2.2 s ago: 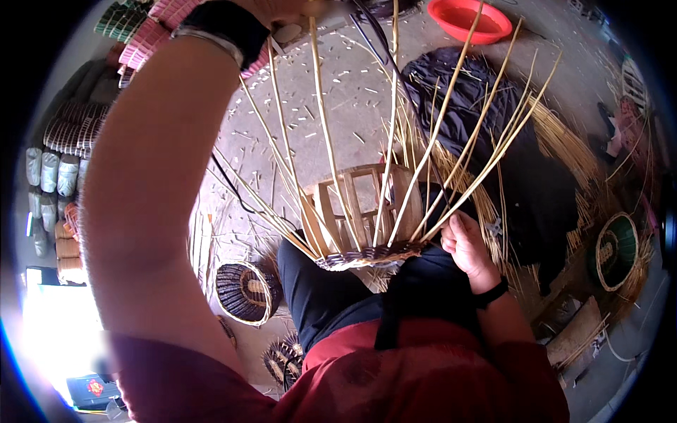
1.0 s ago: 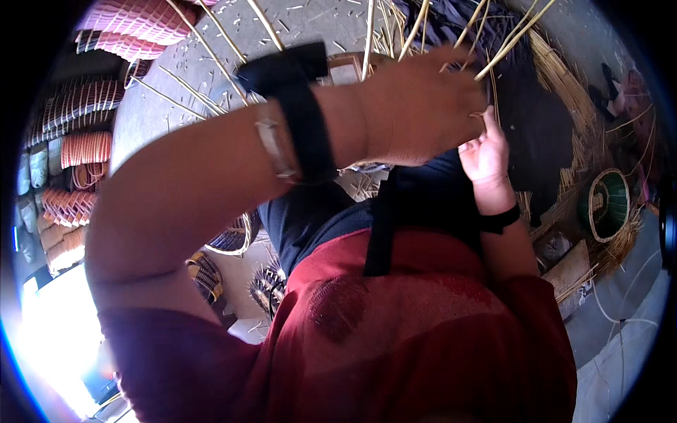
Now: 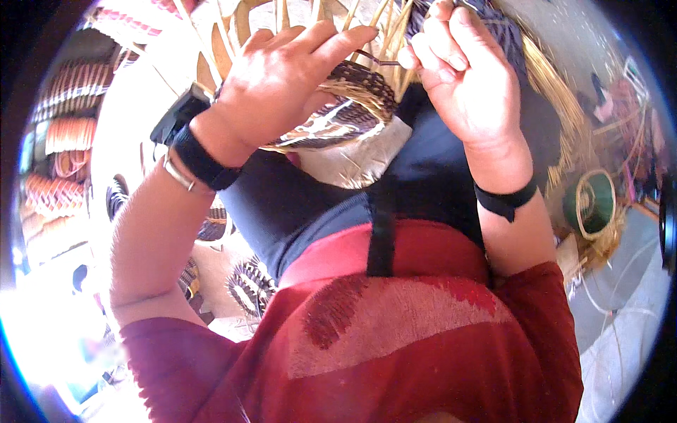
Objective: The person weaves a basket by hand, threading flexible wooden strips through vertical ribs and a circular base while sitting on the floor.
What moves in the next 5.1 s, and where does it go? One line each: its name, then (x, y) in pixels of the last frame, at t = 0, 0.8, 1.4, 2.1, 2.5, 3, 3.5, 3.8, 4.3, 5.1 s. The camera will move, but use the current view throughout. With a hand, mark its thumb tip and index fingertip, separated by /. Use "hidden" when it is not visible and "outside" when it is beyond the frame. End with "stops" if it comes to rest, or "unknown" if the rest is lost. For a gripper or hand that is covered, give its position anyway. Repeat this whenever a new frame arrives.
partly woven basket on wooden form: (317, 85) (316, 111) (327, 114) (338, 112) (349, 110) (342, 108) (328, 107) (337, 95) (347, 98) (345, 101)
long dark weaving strip: (389, 62) (313, 29) (325, 25) (325, 31) (366, 27) (368, 28) (402, 25) (422, 25) (483, 54) (448, 70)
left hand: (340, 102)/(379, 43) (339, 138)/(332, 85) (340, 100)/(325, 78) (357, 92)/(325, 84) (353, 79)/(328, 71) (382, 104)/(364, 92) (387, 141)/(369, 95) (392, 143)/(382, 102) (387, 144)/(377, 108) (386, 140)/(374, 103)
right hand: (473, 29)/(444, 32) (412, 69)/(397, 80) (422, 57)/(405, 66) (396, 64)/(381, 54) (445, 65)/(426, 68) (436, 64)/(419, 68) (348, 31)/(346, 14) (431, 42)/(426, 34) outside (571, 55)/(556, 55)

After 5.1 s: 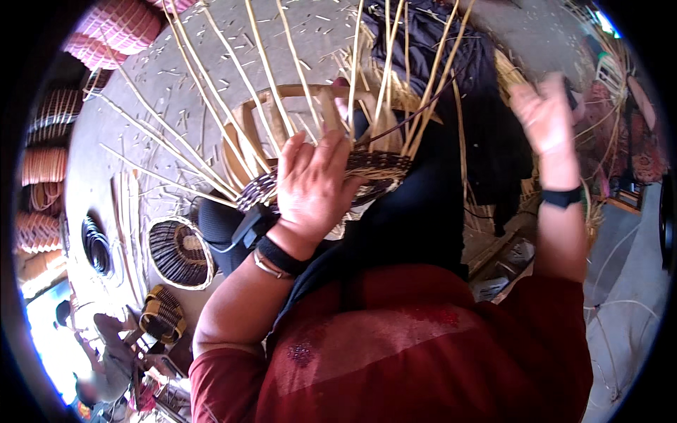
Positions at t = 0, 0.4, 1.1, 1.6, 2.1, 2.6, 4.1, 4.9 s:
partly woven basket on wooden form: (319, 148) (320, 149) (311, 149) (309, 167) (309, 167) (309, 167) (314, 147) (314, 148)
long dark weaving strip: (428, 106) (444, 82) (356, 85) hidden hidden hidden hidden hidden
left hand: (365, 186)/(351, 148) (363, 184)/(348, 141) (369, 176)/(377, 137) (381, 254)/(388, 212) outside outside/(342, 409) (387, 164)/(399, 129) (401, 166)/(409, 145)
right hand: (558, 80)/(541, 78) (438, 105)/(408, 100) (370, 91)/(368, 60) (459, 180)/(451, 164) (434, 371)/(414, 363) (479, 395)/(452, 367) (412, 118)/(399, 139) (417, 96)/(413, 85)

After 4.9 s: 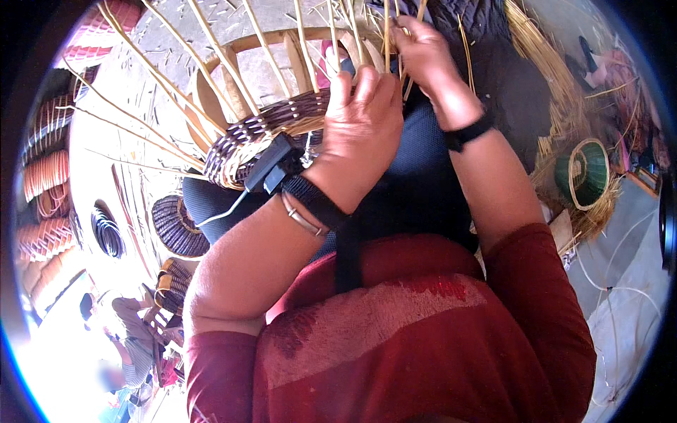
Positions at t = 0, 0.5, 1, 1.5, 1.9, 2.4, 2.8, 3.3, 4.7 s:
partly woven basket on wooden form: (291, 106) (289, 100) (231, 57) (298, 116) (251, 153) (240, 156) (261, 144) (288, 117) (290, 111)
long dark weaving strip: hidden (460, 55) outside outside (163, 99) (129, 64) (155, 35) (210, 47) (136, 48)
left hand: (389, 117)/(397, 94) (398, 115)/(404, 96) (230, 118)/(149, 72) (327, 171)/(278, 133) (192, 105)/(204, 86) unknown
right hand: (406, 41)/(402, 30) (497, 85)/(481, 81) (402, 52)/(382, 24) (402, 79)/(399, 6) (203, 104)/(198, 117) (261, 92)/(248, 115) (176, 55)/(167, 96) outside (430, 27)/(411, 46)

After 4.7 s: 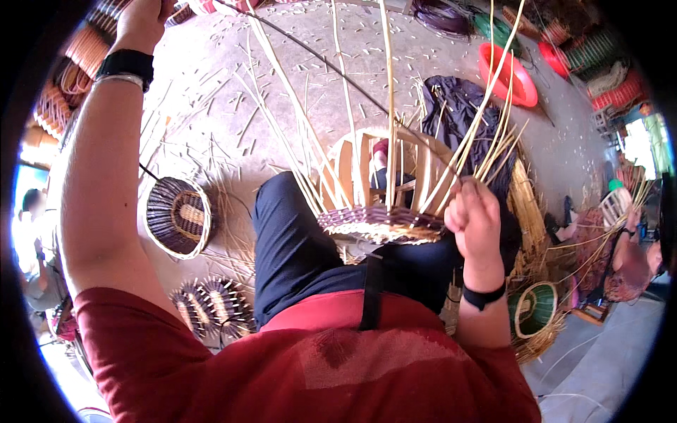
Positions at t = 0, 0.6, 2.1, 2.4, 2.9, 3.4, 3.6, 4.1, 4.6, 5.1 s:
partly woven basket on wooden form: (386, 196) (406, 191) (407, 187) (400, 180) (391, 180) (391, 185) (374, 160) (342, 140) (360, 195) (357, 195)
long dark weaving strip: (338, 72) (473, 228) (461, 239) (458, 233) (481, 99) (454, 254) (446, 224) (388, 87) (388, 87) (369, 181)
left hand: outside (413, 240)/(429, 202) (405, 253)/(443, 211) (422, 237)/(450, 214) (429, 230)/(446, 212) (427, 238)/(440, 228) (402, 206)/(429, 186) (303, 197)/(270, 161) (334, 238)/(318, 209) (347, 174)/(346, 148)
right hand: (484, 193)/(470, 199) (529, 219)/(517, 209) (528, 245)/(525, 239) (518, 239)/(507, 234) (480, 121)/(476, 115) (497, 255)/(486, 253) (504, 237)/(490, 227) (430, 206)/(441, 160) (439, 219)/(463, 193) (431, 140)/(395, 130)

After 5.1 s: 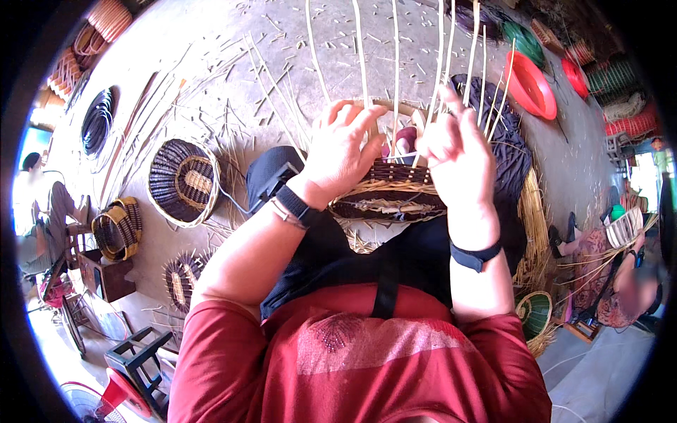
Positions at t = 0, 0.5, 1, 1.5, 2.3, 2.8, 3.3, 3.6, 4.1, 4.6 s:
long dark weaving strip: (407, 155) (384, 82) (365, 34) (432, 120) (425, 123) (444, 117) (439, 109) (434, 107) (427, 103) (448, 105)
left hand: (382, 145)/(385, 119) (395, 171)/(389, 136) (394, 171)/(381, 155) (406, 171)/(380, 156) (408, 108)/(409, 100) (413, 125)/(418, 107) (420, 173)/(416, 159) (426, 206)/(418, 162) (426, 208)/(427, 172) (419, 204)/(421, 168)
right hand: (482, 120)/(446, 104) (485, 107)/(476, 99) (382, 73)/(385, 65) (468, 159)/(452, 154) (466, 159)/(447, 162) (475, 160)/(458, 165) (481, 158)/(467, 161) (427, 93)/(422, 91) (492, 168)/(477, 165) (514, 169)/(487, 161)

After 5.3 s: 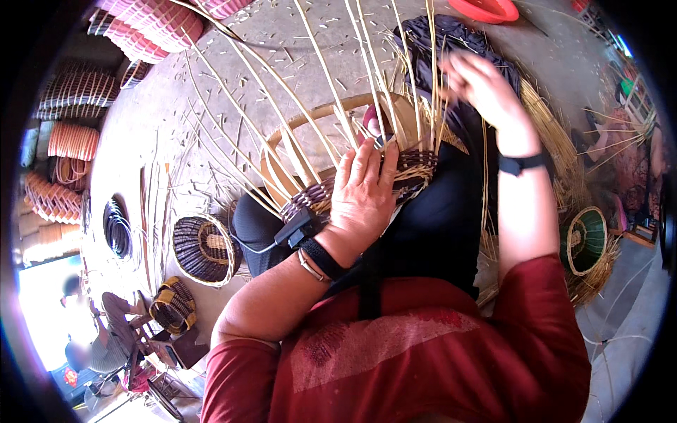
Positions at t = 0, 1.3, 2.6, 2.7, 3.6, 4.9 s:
partly woven basket on wooden form: (347, 159) (345, 159) (343, 160) (330, 156) (352, 185) (350, 188)
left hand: (402, 203)/(400, 151) (394, 193)/(398, 158) (414, 173)/(429, 144) (400, 165)/(414, 132) (322, 222)/(307, 204) (382, 233)/(361, 184)
right hand: (462, 65)/(445, 66) (477, 104)/(466, 99) (534, 167)/(533, 164) (504, 157)/(508, 144) (433, 212)/(431, 199) (317, 87)/(315, 72)

